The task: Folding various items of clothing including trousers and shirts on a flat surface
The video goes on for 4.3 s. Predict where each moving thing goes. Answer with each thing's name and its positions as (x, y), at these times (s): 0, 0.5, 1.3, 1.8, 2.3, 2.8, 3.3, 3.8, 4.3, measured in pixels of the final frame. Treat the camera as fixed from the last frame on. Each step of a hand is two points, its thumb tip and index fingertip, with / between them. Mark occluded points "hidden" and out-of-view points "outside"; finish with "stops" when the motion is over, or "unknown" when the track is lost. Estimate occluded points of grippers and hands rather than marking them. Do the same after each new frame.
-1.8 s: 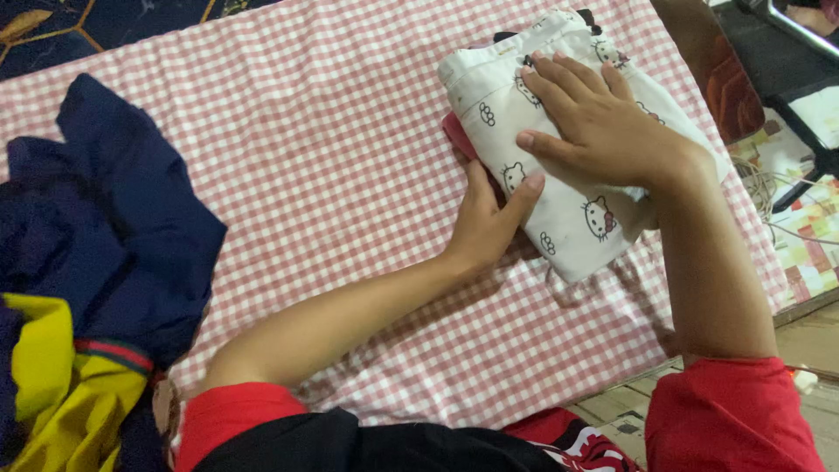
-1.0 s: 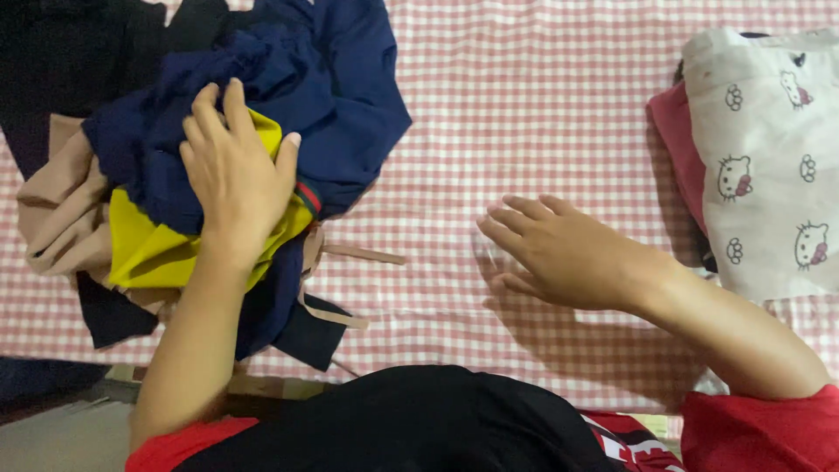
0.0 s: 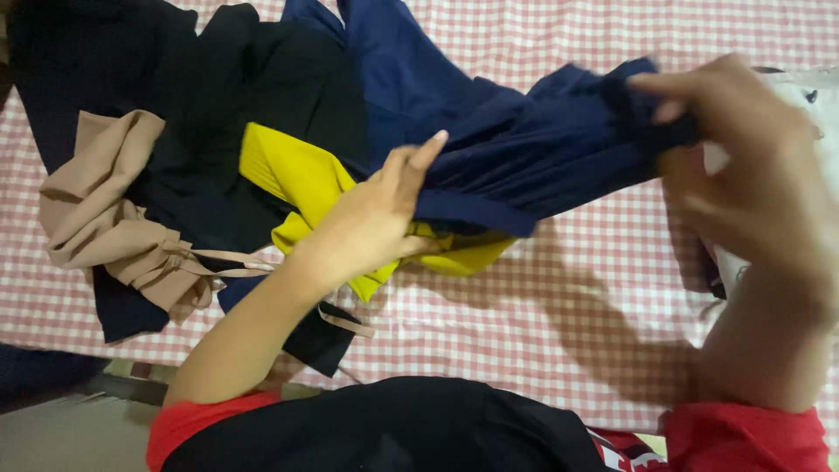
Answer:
navy blue trousers: (505, 144) (583, 129) (508, 151) (519, 143) (536, 154) (525, 165) (491, 115) (508, 155) (523, 149)
yellow and navy garment: (321, 203) (216, 186) stops
left hand: (439, 246)/(442, 135) (155, 157)/(123, 81) (491, 146)/(489, 103) (530, 143)/(539, 121) (499, 119)/(509, 117) (504, 230)/(477, 142) (599, 204)/(589, 171) (524, 75)/(494, 55) (515, 36)/(482, 59)
right hand: (695, 157)/(632, 84) (742, 170)/(785, 80) (583, 187)/(607, 125) (558, 181)/(566, 74) (636, 195)/(637, 164) (679, 184)/(670, 106) (599, 201)/(634, 102) (663, 162)/(670, 103) (678, 154)/(641, 110)

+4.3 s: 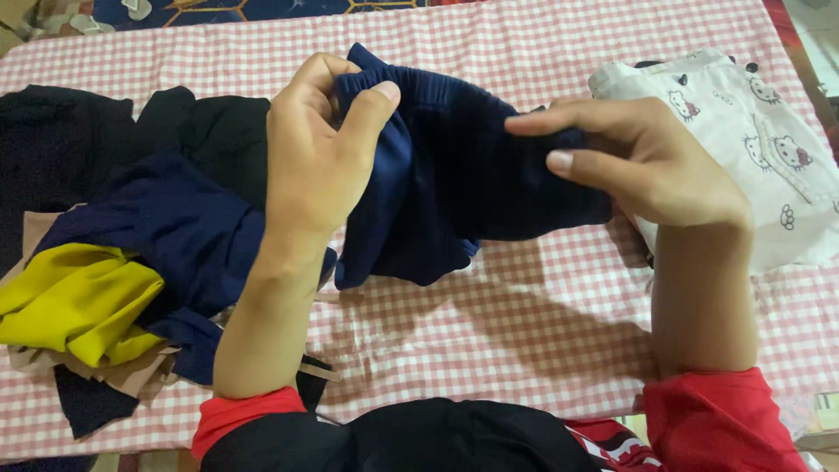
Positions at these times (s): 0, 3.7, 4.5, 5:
navy blue trousers: (452, 170) (604, 210) (585, 149) (571, 147)
left hand: (389, 85)/(365, 108) (376, 219)/(357, 211) (385, 193)/(368, 150) (389, 156)/(386, 138)

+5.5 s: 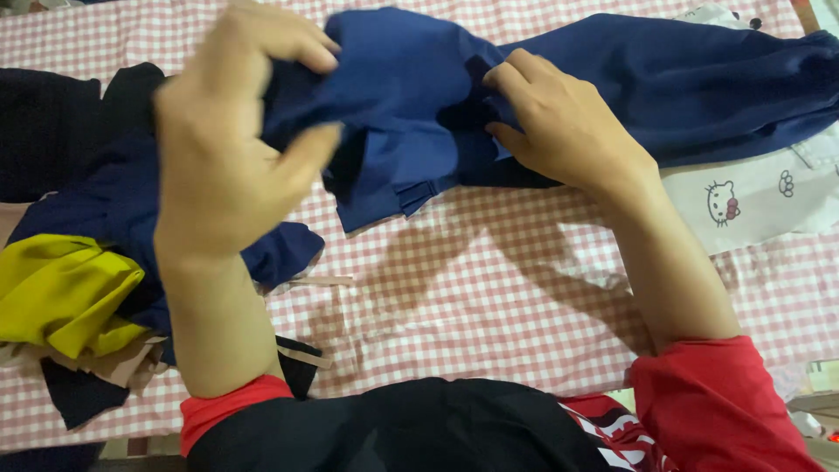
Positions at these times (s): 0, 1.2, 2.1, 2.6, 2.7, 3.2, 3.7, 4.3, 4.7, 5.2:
navy blue trousers: (603, 92) (596, 95) (536, 114) (536, 126) (536, 128) (539, 120) (539, 104) (544, 118) (546, 121) (547, 112)
left hand: (322, 119)/(316, 67) (387, 190)/(400, 180) (296, 89)/(309, 56) (361, 154)/(341, 118) (371, 166)/(355, 128) (340, 118)/(321, 98) (263, 18)/(211, 44) (364, 155)/(358, 139) (368, 182)/(383, 176) (242, 33)/(247, 20)
right hand: (500, 129)/(496, 92) (492, 184)/(493, 139) (562, 100)/(550, 49) (536, 123)/(523, 111) (528, 133)/(517, 126) (551, 79)/(539, 70) (585, 38)/(572, 26) (550, 73)/(548, 64) (554, 81)/(552, 69) (579, 39)/(572, 32)

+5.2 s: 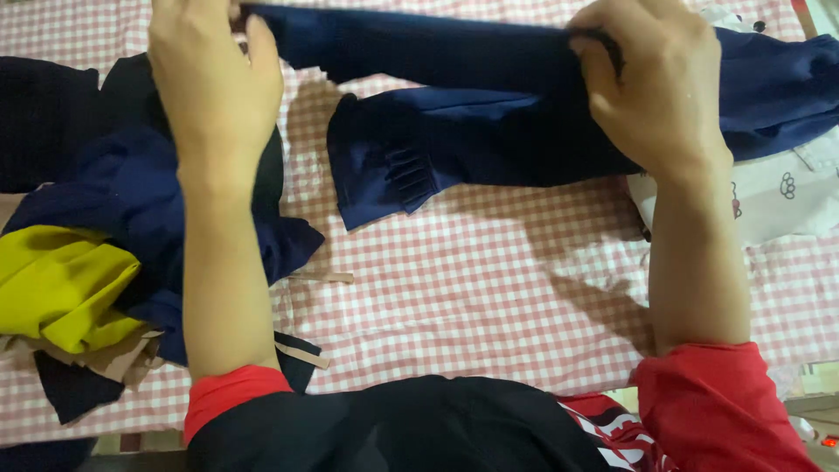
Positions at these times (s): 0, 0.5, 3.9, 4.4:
navy blue trousers: (551, 111) (546, 131) (548, 171) (551, 176)
left hand: (246, 26)/(251, 13) (342, 162)/(325, 134) (414, 122)/(386, 118) (455, 190)/(428, 135)
right hand: (584, 39)/(578, 32) (566, 150)/(562, 127) (555, 125)/(620, 30) (525, 82)/(542, 88)

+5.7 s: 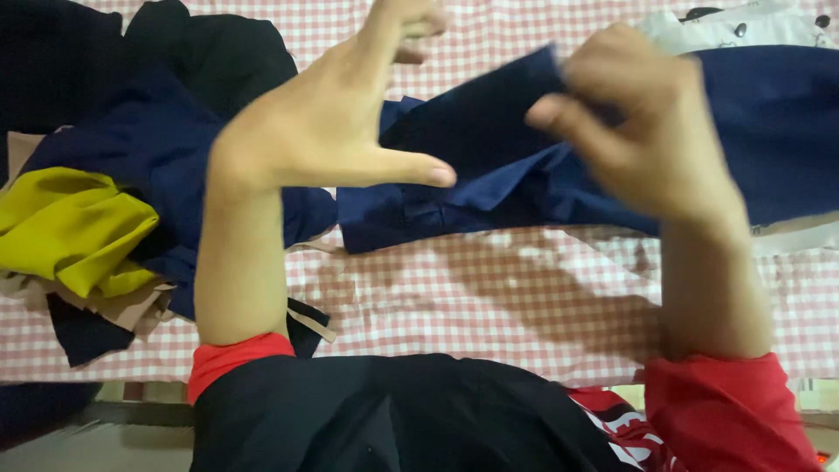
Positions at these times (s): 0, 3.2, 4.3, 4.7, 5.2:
navy blue trousers: (570, 164) (606, 189) (443, 186) stops
left hand: (451, 180)/(436, 32) (439, 136)/(435, 92) (374, 124)/(353, 107) (380, 140)/(341, 102) (369, 127)/(346, 102)
right hand: (539, 99)/(584, 109) outside (505, 184)/(515, 143) (496, 206)/(506, 155) (506, 199)/(518, 155)

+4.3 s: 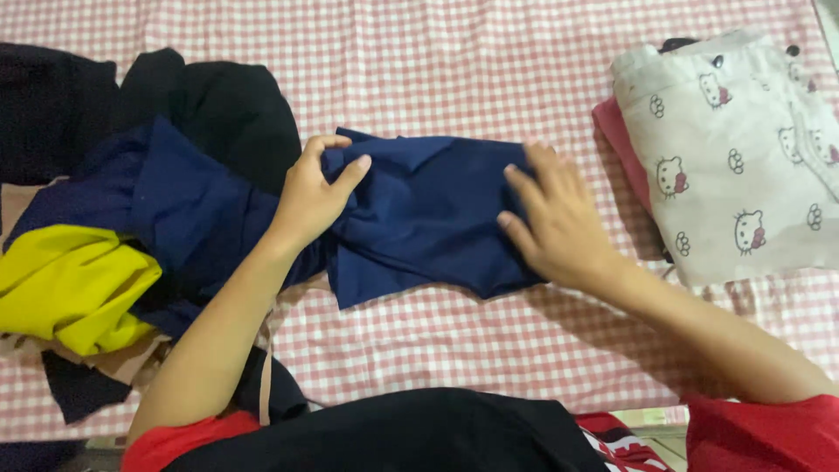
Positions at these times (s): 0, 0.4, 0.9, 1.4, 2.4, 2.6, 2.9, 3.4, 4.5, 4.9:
navy blue trousers: (439, 216) (439, 214) (434, 218) (435, 218) (438, 218) (438, 216) (439, 222) (461, 196) (535, 179) (535, 179)
left hand: (369, 161)/(348, 144) (377, 175)/(336, 140) (365, 164)/(341, 139) (379, 171)/(335, 133) (366, 157)/(337, 134) (376, 163)/(349, 142) (380, 170)/(366, 144) (414, 141)/(390, 63) (583, 87)/(604, 58) (556, 154)/(575, 99)
right hand: (500, 214)/(507, 173) (493, 234)/(499, 184) (502, 227)/(511, 185) (503, 225)/(511, 184) (524, 202)/(561, 156) (519, 203)/(565, 148) (526, 194)/(559, 146) (595, 240)/(585, 227) (553, 258)/(551, 215) (521, 255)/(500, 212)

